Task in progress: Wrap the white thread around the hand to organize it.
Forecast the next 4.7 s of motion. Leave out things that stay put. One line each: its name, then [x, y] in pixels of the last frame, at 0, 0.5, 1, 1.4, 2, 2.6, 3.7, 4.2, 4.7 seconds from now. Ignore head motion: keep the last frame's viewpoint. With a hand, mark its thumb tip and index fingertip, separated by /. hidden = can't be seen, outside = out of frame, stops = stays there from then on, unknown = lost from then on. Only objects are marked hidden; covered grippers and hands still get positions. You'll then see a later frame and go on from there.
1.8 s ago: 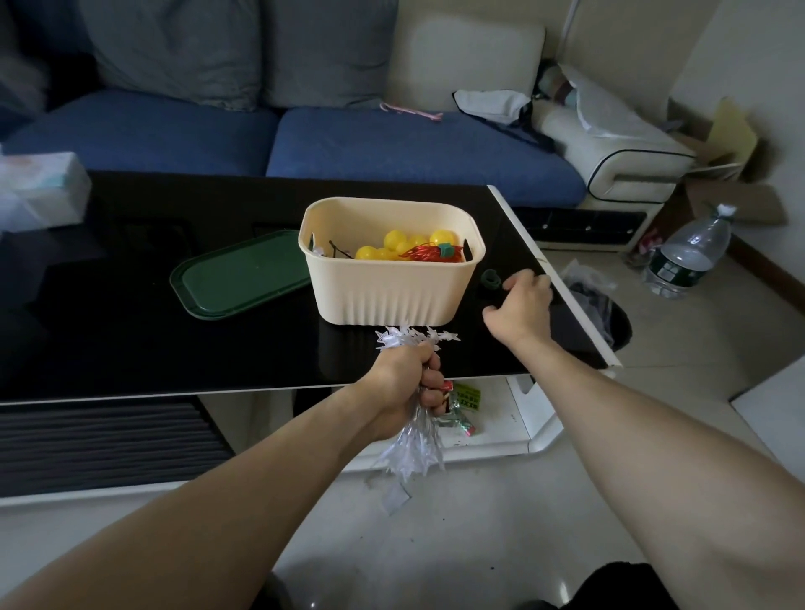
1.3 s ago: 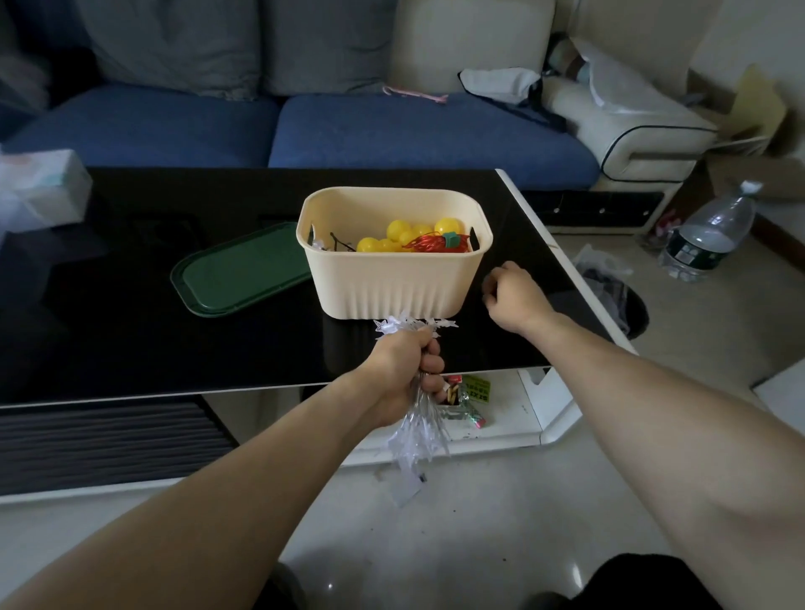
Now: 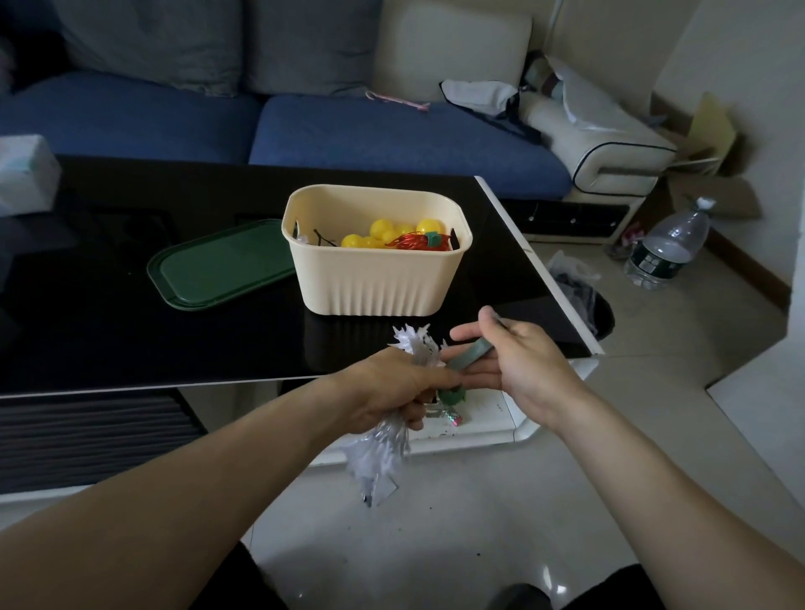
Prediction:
white string light bundle: [396, 405] [406, 395] [384, 409] [380, 382] [388, 392] [402, 385] [393, 383] [399, 390] [403, 384]
green velcro strap: [470, 353] [483, 334] [470, 365] [467, 367] hidden hidden [441, 367] [438, 378] [452, 371]
left hand: [461, 381]/[456, 387] [454, 392]/[440, 387] [429, 414]/[409, 404] [426, 377]/[405, 383] [424, 345]/[430, 380] [435, 360]/[434, 379] [406, 408]/[425, 361] [418, 402]/[428, 404] [433, 356]/[429, 380]
right hand: [480, 311]/[452, 338] [464, 309]/[463, 347] [429, 411]/[431, 406] [428, 379]/[431, 383] [413, 367]/[408, 384] [418, 355]/[414, 367] [403, 350]/[403, 363] [395, 364]/[396, 376] [412, 343]/[417, 363]

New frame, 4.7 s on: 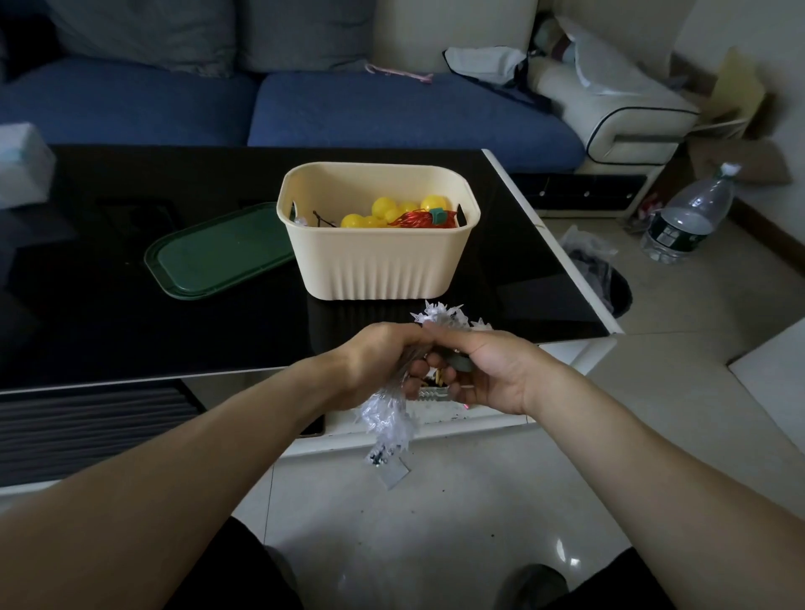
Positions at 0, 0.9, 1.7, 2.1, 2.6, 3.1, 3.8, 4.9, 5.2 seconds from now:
white string light bundle: [409, 371] [412, 353] [416, 353] [419, 355] [424, 360] [427, 356] [425, 355] [390, 369] [393, 360]
green velcro strap: [458, 361] [434, 335] [444, 344] [437, 349] [442, 353] [437, 348] [446, 347] [415, 330] [411, 326]
left hand: [440, 341]/[436, 367] [422, 318]/[440, 339] [444, 348]/[428, 369] [426, 350]/[410, 371] [430, 354]/[422, 372] [430, 345]/[420, 365] [427, 344]/[421, 364] [436, 334]/[418, 375] [436, 335]/[412, 367]
right hand: [417, 327]/[423, 348] [429, 332]/[422, 333] [436, 340]/[438, 345] [434, 354]/[433, 364] [446, 354]/[438, 368] [439, 355]/[438, 372] [441, 341]/[442, 356] [430, 344]/[410, 315] [421, 357]/[405, 305]

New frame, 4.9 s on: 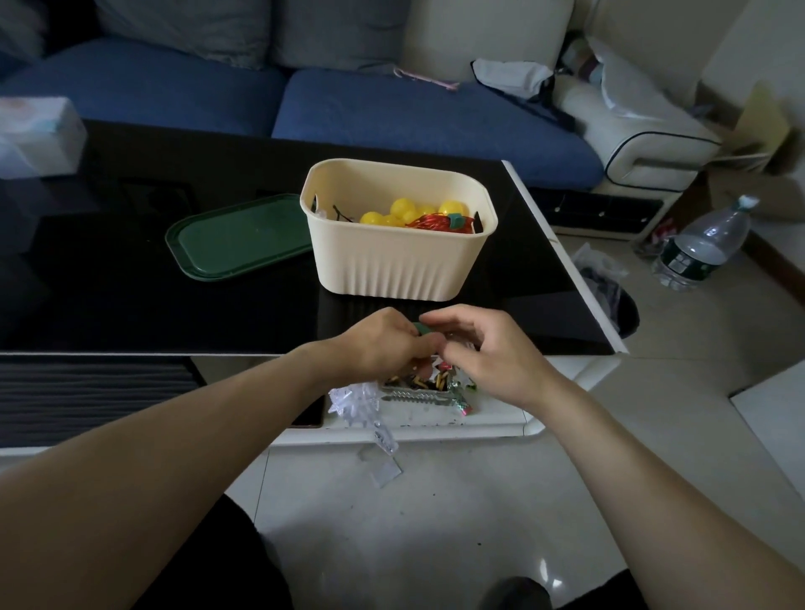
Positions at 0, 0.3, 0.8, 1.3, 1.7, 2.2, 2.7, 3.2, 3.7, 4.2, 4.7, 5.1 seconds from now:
white string light bundle: [396, 365] [400, 356] [395, 361] [413, 358] [422, 360] [424, 362] [431, 356] [400, 363] [399, 363] [397, 371] [412, 372] [414, 361]
green velcro strap: [424, 330] [420, 325] [411, 331] [421, 336] [427, 337] [440, 341] [438, 329] [431, 361] [435, 339] [431, 341] [442, 329] [435, 325]
left hand: [445, 335]/[423, 374] [444, 337]/[418, 366] [426, 346]/[390, 364] [437, 353]/[415, 363] [439, 354]/[410, 358] [448, 356]/[427, 328] [448, 333]/[428, 327] [431, 324]/[408, 355] [409, 342]/[410, 355] [409, 345]/[408, 364] [428, 340]/[422, 357] [425, 350]/[420, 353]
right hand: [438, 344]/[421, 314] [428, 357]/[417, 304] [418, 347]/[403, 317] [423, 335]/[420, 323] [424, 330]/[427, 322] [434, 340]/[435, 343] [446, 327]/[440, 324] [416, 389]/[421, 359] [431, 346]/[428, 346] [417, 346]/[430, 347] [427, 331]/[439, 334] [422, 335]/[439, 328]

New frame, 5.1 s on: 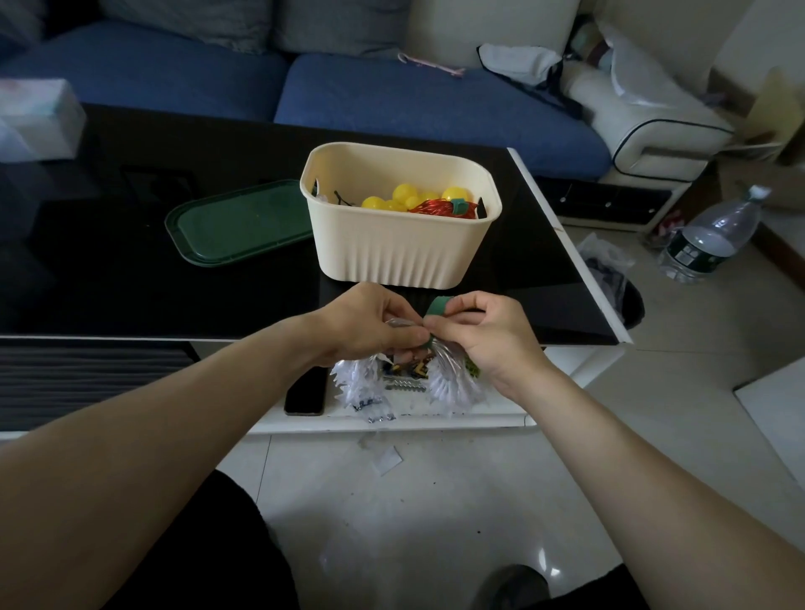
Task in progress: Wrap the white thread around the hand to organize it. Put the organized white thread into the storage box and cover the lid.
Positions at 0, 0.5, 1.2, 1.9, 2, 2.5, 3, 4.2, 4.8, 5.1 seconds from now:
white string light bundle: [415, 348] [423, 348] [439, 352] [405, 353] [402, 353] [410, 355] [424, 366] [453, 166] [461, 126] [445, 147]
green velcro strap: [436, 312] [437, 317] [442, 321] [426, 335] [423, 335] [433, 345] [445, 357] hidden [442, 86] [417, 133]
left hand: [426, 337]/[421, 341] [439, 331]/[435, 302] [428, 316]/[429, 317] [420, 325]/[419, 351] [419, 326]/[423, 348] [444, 321]/[429, 359] [455, 336]/[441, 377] [453, 114]/[473, 141] [444, 102]/[449, 87] [419, 141]/[422, 125]
right hand: [423, 321]/[440, 315] [439, 301]/[436, 309] [437, 302]/[435, 307] [426, 340]/[424, 333] [428, 331]/[427, 326] [430, 341]/[445, 326] [459, 359]/[454, 331] [450, 333]/[441, 319] [493, 184]/[489, 196] [456, 175]/[457, 194]

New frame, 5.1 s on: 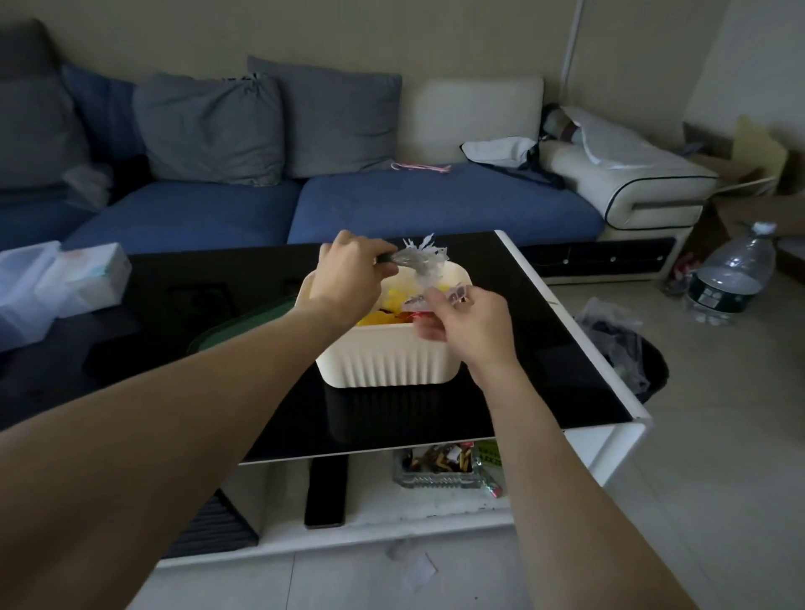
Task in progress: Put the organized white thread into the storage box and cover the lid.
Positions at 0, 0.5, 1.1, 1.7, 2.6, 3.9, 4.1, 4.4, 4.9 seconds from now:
white string light bundle: [413, 264] [402, 299] [369, 305] [369, 305] hidden hidden hidden hidden hidden
green velcro strap: [385, 258] [386, 277] [388, 299] [388, 299] hidden hidden hidden hidden hidden
green plastic lid: [245, 327] [245, 327] [245, 327] [241, 289] [350, 251] [379, 286] [379, 290] [380, 292] [387, 292]
left hand: [391, 262]/[393, 246] [399, 299]/[397, 296] [267, 394]/[252, 354] [192, 329]/[195, 324] [325, 295]/[322, 306] [318, 297]/[308, 283] [308, 310]/[320, 304] [305, 304]/[295, 289] [335, 292]/[329, 264]
right hand: [424, 287]/[430, 302] [440, 292]/[441, 312] [373, 341]/[383, 332] [379, 339]/[382, 327] [408, 286]/[404, 278] [425, 305]/[452, 288] [430, 302]/[454, 295] [455, 299]/[456, 298] [455, 298]/[444, 264]

